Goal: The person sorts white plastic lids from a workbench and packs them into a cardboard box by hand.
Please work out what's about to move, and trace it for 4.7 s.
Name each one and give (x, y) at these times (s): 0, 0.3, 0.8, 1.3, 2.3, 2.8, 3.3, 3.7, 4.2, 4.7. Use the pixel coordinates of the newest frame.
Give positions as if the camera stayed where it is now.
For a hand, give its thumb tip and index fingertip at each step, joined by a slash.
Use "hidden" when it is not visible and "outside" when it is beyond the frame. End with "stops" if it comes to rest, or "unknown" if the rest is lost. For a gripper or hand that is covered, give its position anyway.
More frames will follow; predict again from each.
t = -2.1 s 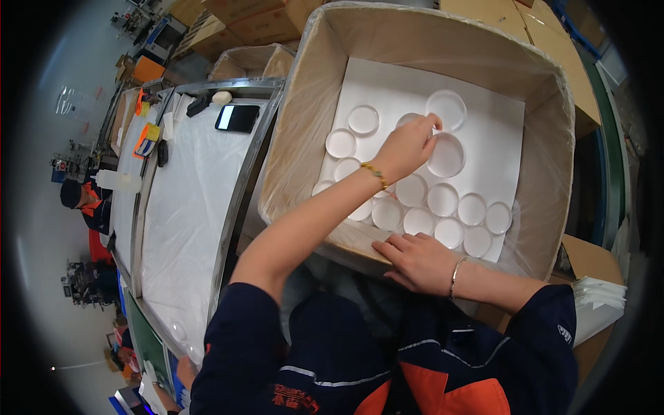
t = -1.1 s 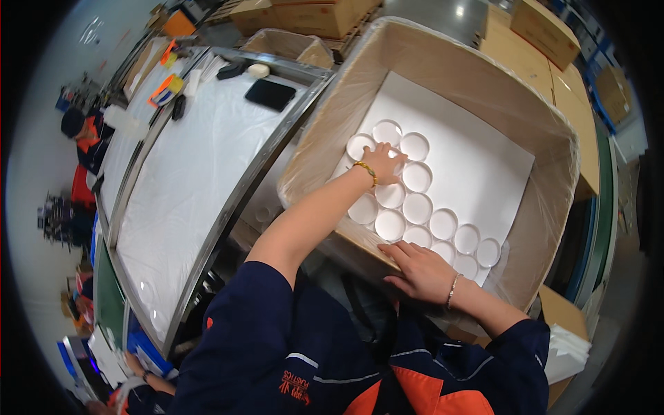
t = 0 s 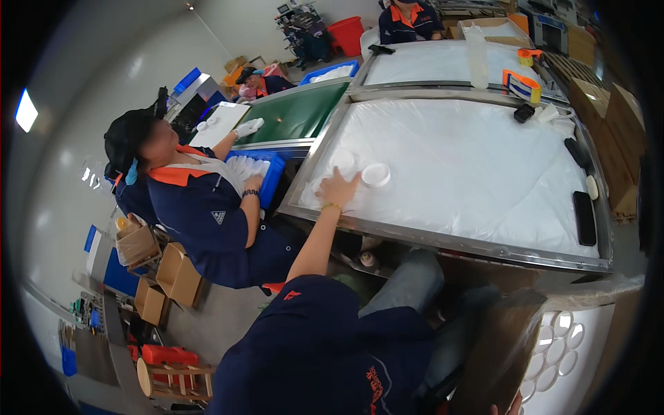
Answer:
bunch of three white plastic lids: (351, 176) (350, 175) (396, 193) (566, 282) (556, 395) (548, 401) stops
bunch of four white plastic lids: hidden hidden hidden hidden hidden hidden hidden hidden (371, 185) (356, 178)
left hand: (359, 179)/(335, 171) (356, 167)/(348, 161) (397, 193)/(399, 182) (546, 270)/(558, 263) (549, 386)/(551, 394) (551, 358)/(563, 347) (526, 264)/(542, 246) (359, 188)/(356, 170) (371, 183)/(373, 167) (360, 159)/(353, 139)
right hand: (495, 403)/(513, 389) (496, 405)/(515, 388) (496, 406)/(514, 389) outside/(506, 405) outside/(499, 404) outside/(498, 401) outside/(501, 396) (496, 391)/(514, 366) (499, 385)/(517, 362) (499, 386)/(517, 363)

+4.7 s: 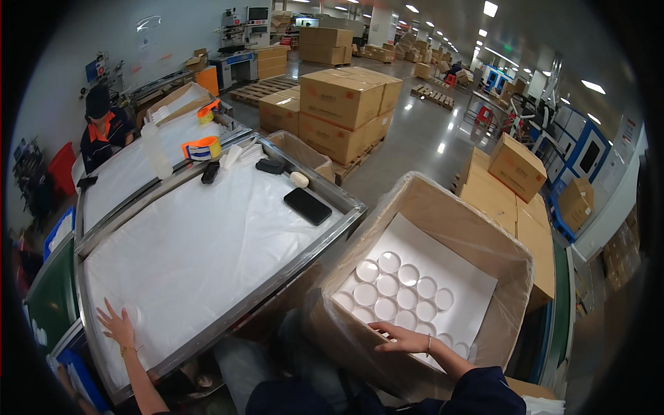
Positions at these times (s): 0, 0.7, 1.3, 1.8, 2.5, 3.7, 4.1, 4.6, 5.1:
bunch of four white plastic lids: (131, 332) (176, 313) (159, 315) (139, 335) (137, 339) (170, 314) (238, 267) (228, 269) (233, 272)
left hand: (120, 314)/(104, 300) (174, 296)/(161, 283) (147, 303)/(127, 295) (133, 329)/(118, 332) (128, 335)/(126, 335) (174, 317)/(168, 306) (237, 273)/(239, 263) (236, 273)/(228, 261) (231, 277)/(227, 265)
right hand: (376, 349)/(368, 327) (379, 341)/(373, 320) (383, 338)/(380, 315) (383, 339)/(379, 317) (388, 336)/(387, 314) unknown

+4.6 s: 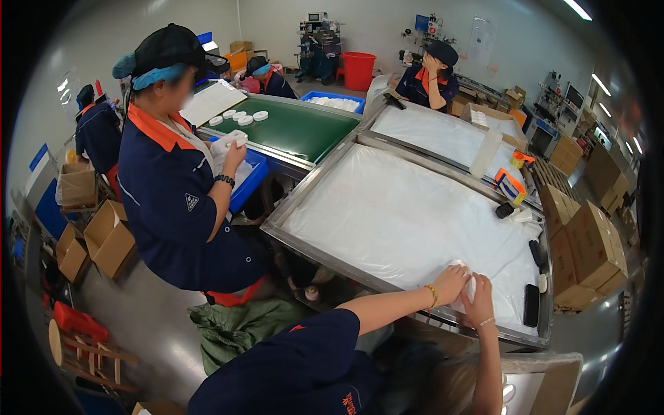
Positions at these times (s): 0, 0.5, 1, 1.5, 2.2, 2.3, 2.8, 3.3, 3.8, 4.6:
bunch of four white plastic lids: (465, 282) (469, 285) (474, 294) (473, 293) (467, 286) (466, 286) (544, 346) (518, 398) (525, 397) outside
left hand: (461, 289)/(467, 276) (458, 287)/(464, 278) (348, 220)/(343, 196) (422, 260)/(431, 248) (442, 250)/(444, 250) (437, 238)/(440, 238) (425, 247)/(431, 245) (433, 248)/(440, 244) (433, 247)/(440, 243) (428, 240)/(436, 236)
right hand: (468, 295)/(475, 274) (461, 297)/(471, 278) (456, 291)/(461, 283) (455, 290)/(462, 274) (446, 286)/(449, 270) (448, 285)/(451, 270) (513, 363)/(529, 346) outside/(503, 401) outside/(508, 399) outside

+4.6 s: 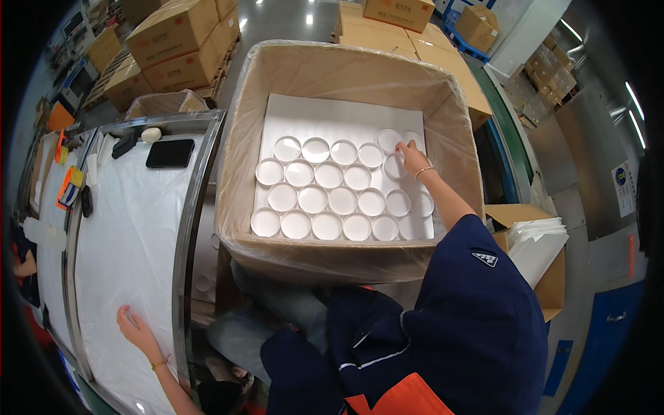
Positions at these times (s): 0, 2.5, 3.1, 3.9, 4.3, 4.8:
bunch of four white plastic lids: (404, 155) (407, 176) (407, 169) stops
bunch of three white plastic lids: hidden hidden (141, 349) (235, 209) (300, 103) (300, 108)
left hand: (131, 315)/(124, 306) (134, 361)/(126, 354) (142, 351)/(134, 343) (208, 235)/(234, 201) (299, 111)/(300, 101) (298, 113)/(298, 105)
right hand: (409, 159)/(400, 148) (393, 182)/(401, 157) (328, 206)/(319, 190) (362, 265)/(332, 237) (358, 268)/(329, 241) (350, 280)/(320, 247)

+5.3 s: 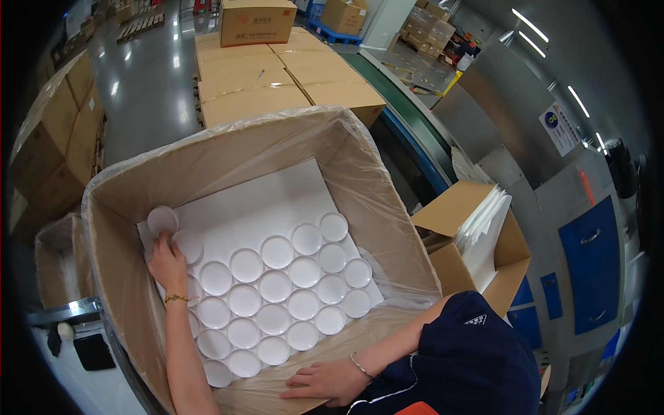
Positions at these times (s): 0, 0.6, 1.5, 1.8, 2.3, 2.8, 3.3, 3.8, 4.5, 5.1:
bunch of three white plastic lids: (170, 240) (168, 255) (165, 276) (164, 285) (164, 285) (164, 285) (176, 248) (171, 238) (171, 266) (171, 266)
left hand: (171, 243)/(166, 231) (179, 271)/(164, 252) unknown
right hand: (332, 402)/(281, 393) (324, 400)/(280, 390) (282, 398)/(245, 385) (280, 403)/(245, 383) (279, 406)/(247, 383) (188, 292)/(180, 272) (178, 249)/(167, 227) (172, 234)/(165, 213) outside outside

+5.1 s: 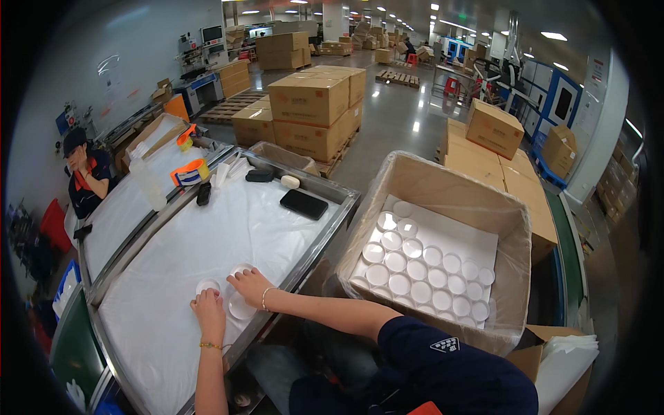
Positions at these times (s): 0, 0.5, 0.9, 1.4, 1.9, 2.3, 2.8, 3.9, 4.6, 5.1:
bunch of three white plastic lids: (232, 290) (232, 291) (233, 289) (239, 289) (241, 279) (331, 268) (348, 274) (434, 227) hidden hidden
left hand: (219, 301)/(216, 292) (217, 300)/(213, 291) (223, 299)/(220, 293) (226, 293)/(228, 293) (193, 287)/(197, 288) (202, 287)/(204, 287) (202, 291)/(204, 289) (204, 294)/(207, 294) (174, 355)/(156, 349) (183, 371)/(170, 361)
right hand: (246, 292)/(233, 279) (248, 291)/(232, 280) (248, 291)/(233, 279) (245, 294)/(231, 286) (246, 283)/(241, 275) (356, 277)/(328, 260) (373, 280)/(341, 267) (436, 231)/(430, 223) (386, 218)/(387, 197) (321, 280)/(305, 258)

